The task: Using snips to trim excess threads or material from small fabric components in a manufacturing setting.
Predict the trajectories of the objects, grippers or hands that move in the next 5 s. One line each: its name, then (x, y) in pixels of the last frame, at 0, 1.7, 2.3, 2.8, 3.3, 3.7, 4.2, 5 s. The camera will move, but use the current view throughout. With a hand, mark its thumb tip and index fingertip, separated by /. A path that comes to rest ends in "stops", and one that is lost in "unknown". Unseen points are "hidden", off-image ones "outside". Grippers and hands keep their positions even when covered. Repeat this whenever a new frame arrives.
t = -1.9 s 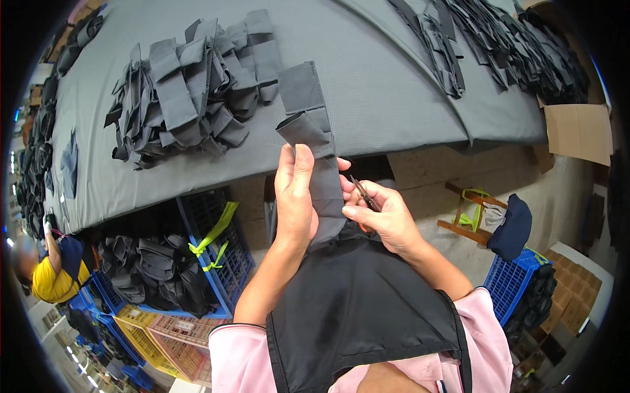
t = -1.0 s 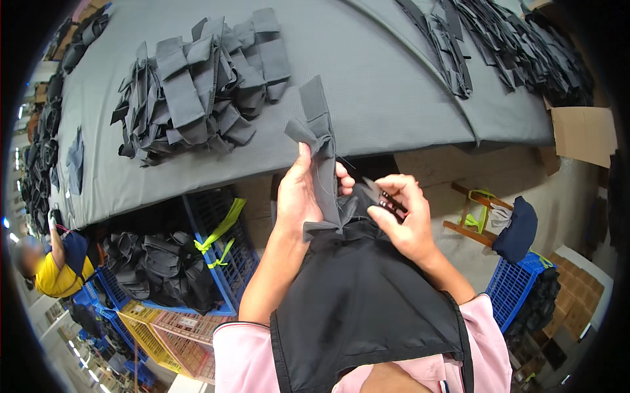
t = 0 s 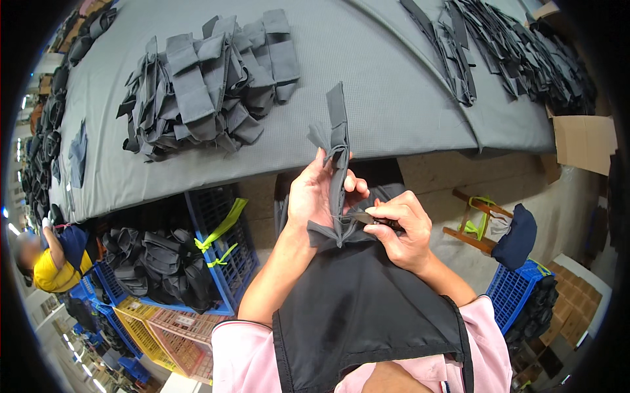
black thread snips: (375, 221) (388, 159) (395, 201) (388, 200) (386, 201) (378, 201) (402, 214) (393, 186)
gray fabric strip with loops: (337, 167) (358, 214) (352, 213) (350, 215) (354, 217) (354, 218) (346, 206) (358, 181)
left hand: (314, 148)/(350, 160) (371, 216)/(349, 205) (364, 209)/(357, 187) (364, 212)/(357, 190) (367, 218)/(363, 192) (368, 228)/(362, 199) (349, 167)/(334, 184) (367, 196)/(354, 169)
right hand: (362, 226)/(369, 209) (378, 162)/(371, 162) (388, 209)/(396, 193) (385, 208)/(393, 196) (384, 207)/(392, 196) (377, 209)/(386, 198) (380, 214)/(385, 198) (374, 192)/(384, 195)

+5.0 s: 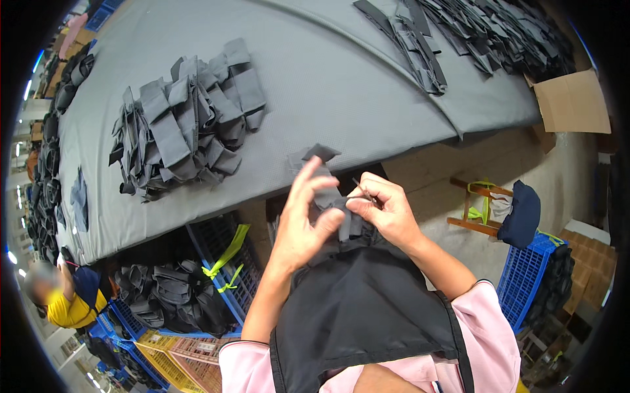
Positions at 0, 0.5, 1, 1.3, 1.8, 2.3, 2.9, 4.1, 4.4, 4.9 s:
black thread snips: (366, 194) (385, 199) (372, 201) (366, 201) (381, 198) (367, 200) (359, 207) (374, 216) (361, 180) (392, 222)
gray fabric strip with loops: (330, 195) (334, 201) (336, 206) (339, 210) (337, 210) (347, 215) (336, 207) (351, 220) (347, 223) (346, 218)
left hand: (338, 208)/(326, 183) (332, 197)/(328, 198) (334, 202)/(335, 202) (340, 205)/(338, 207) (331, 200)/(336, 199) (338, 201)/(344, 201) (345, 214)/(334, 215) (346, 205)/(337, 220) (350, 207)/(350, 204) (343, 191)/(346, 188)
right hand: (347, 203)/(359, 204) (377, 201)/(385, 185) (375, 209)/(379, 192) (371, 211)/(373, 196) (375, 205)/(379, 190) (371, 205)/(366, 197) (364, 214)/(368, 199) (366, 213)/(365, 198) (351, 186)/(351, 194) (383, 229)/(390, 213)

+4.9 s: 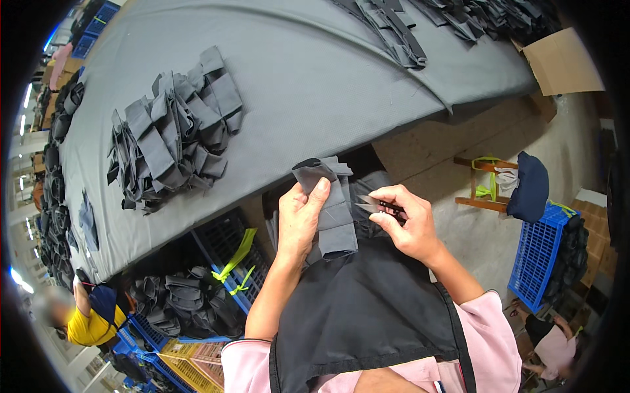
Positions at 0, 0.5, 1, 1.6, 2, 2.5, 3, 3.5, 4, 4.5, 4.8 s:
black thread snips: (380, 206) (362, 206) (349, 213) (361, 214) (348, 219) (359, 217) (375, 206) (344, 186) (375, 183) (350, 131) (335, 141)
gray fabric strip with loops: (332, 207) (332, 208) (326, 210) (327, 212) (332, 214) (333, 216) (300, 203) (306, 202) (307, 181) (315, 155) (304, 142)
left hand: (325, 181)/(330, 177) (326, 183)/(329, 179) (325, 185)/(328, 182) (327, 186)/(330, 185) (331, 187)/(334, 187) (332, 189)/(333, 187) (268, 182)/(296, 198) (269, 192)/(295, 206) (282, 164)/(309, 160) (306, 203)/(324, 180) (332, 187)/(307, 148)
right hand: (371, 215)/(377, 198) (364, 213)/(367, 199) (356, 220)/(358, 206) (364, 222)/(367, 204) (357, 226)/(355, 213) (358, 226)/(359, 211) (357, 219)/(357, 198) (329, 191)/(331, 184) (351, 180)/(350, 197) (338, 125)/(322, 134) (320, 147)/(326, 148)

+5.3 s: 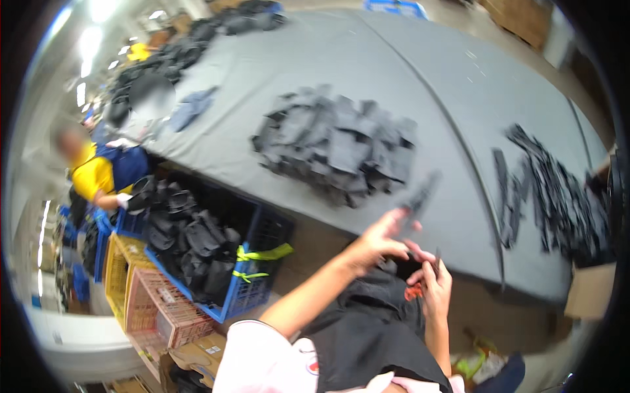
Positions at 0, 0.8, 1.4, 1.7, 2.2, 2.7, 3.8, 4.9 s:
black thread snips: (436, 265) (437, 282) (524, 226) (525, 225) (441, 267) (440, 259) (425, 269) (414, 273)
gray fabric strip with loops: (413, 211) (369, 156) (311, 120) stops
gray fabric strip with dark backing: hidden (522, 214) (522, 214) (533, 202) (448, 245) (444, 248) (411, 260) (399, 272)
left hand: (404, 250)/(410, 209) (368, 187)/(380, 151) (309, 164)/(302, 138) (364, 206)/(370, 185) (431, 257)/(431, 240) (423, 261)/(425, 233) (401, 232)/(391, 254) (398, 243)/(387, 265)
right hand: (426, 264)/(420, 257) (429, 277)/(422, 273) (512, 224)/(524, 222) (515, 223)/(526, 224) (428, 271)/(434, 250) (423, 259)/(441, 240) (417, 272)/(426, 258) (415, 283)/(419, 270)

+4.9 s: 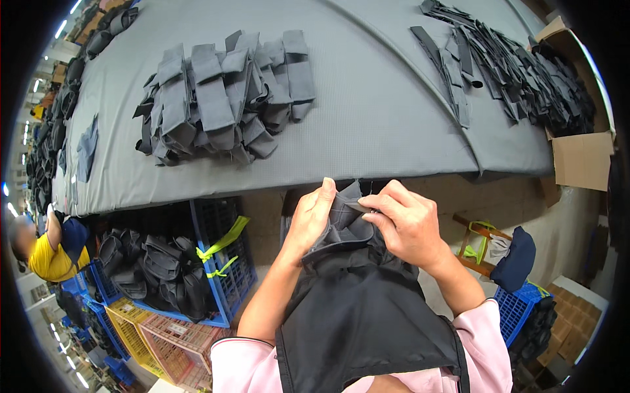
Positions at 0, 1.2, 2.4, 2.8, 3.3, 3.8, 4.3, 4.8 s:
black thread snips: (364, 207) hidden (371, 216) (358, 224) (359, 223) (371, 213) (353, 232) (345, 241)
gray fabric strip with dark backing: (341, 222) (326, 247) (326, 196) (323, 184) (323, 184) (309, 186) (308, 182) (316, 185)
left hand: (327, 177)/(329, 207) (327, 197)/(336, 228) (339, 228)/(322, 190) (338, 218)/(309, 179) (339, 218)/(311, 183) (320, 202)/(322, 181) (300, 188)/(330, 179) (305, 188)/(332, 178)
right hand: (372, 217)/(369, 201) (365, 238)/(354, 232) (364, 220)/(364, 205) (363, 234)/(361, 214) (362, 233)/(363, 217) (365, 218)/(371, 205) (352, 238)/(357, 222) (351, 248)/(354, 235)

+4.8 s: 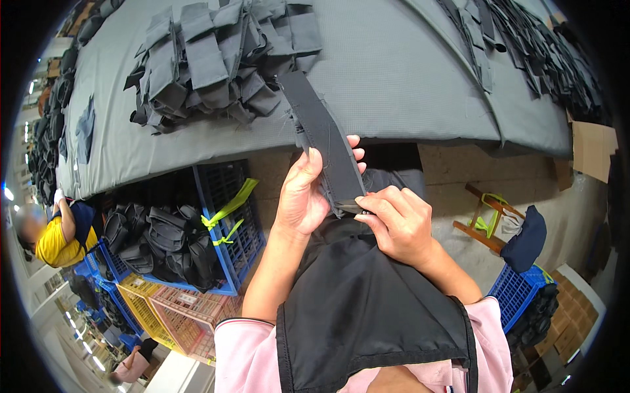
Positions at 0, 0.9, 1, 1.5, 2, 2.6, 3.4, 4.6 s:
black thread snips: (355, 207) (364, 182) (360, 183) (358, 183) (359, 187) (368, 172) (349, 184) (436, 207)
gray fabric strip with dark backing: (323, 142) (330, 141) (331, 142) (335, 142) (347, 148) (341, 145) (290, 158) (398, 139)
left hand: (310, 146)/(342, 136) (311, 147)/(349, 137) (313, 148)/(350, 138) (315, 148)/(350, 139) (327, 153)/(356, 146) (326, 146)/(340, 145) (292, 168)/(302, 159) (393, 150)/(396, 141)
right hand: (363, 215)/(366, 201) (364, 192)/(369, 174) (361, 193)/(366, 175) (367, 191)/(371, 177) (369, 193)/(372, 181) (366, 177)/(372, 168) (346, 193)/(348, 175) (417, 207)/(426, 203)

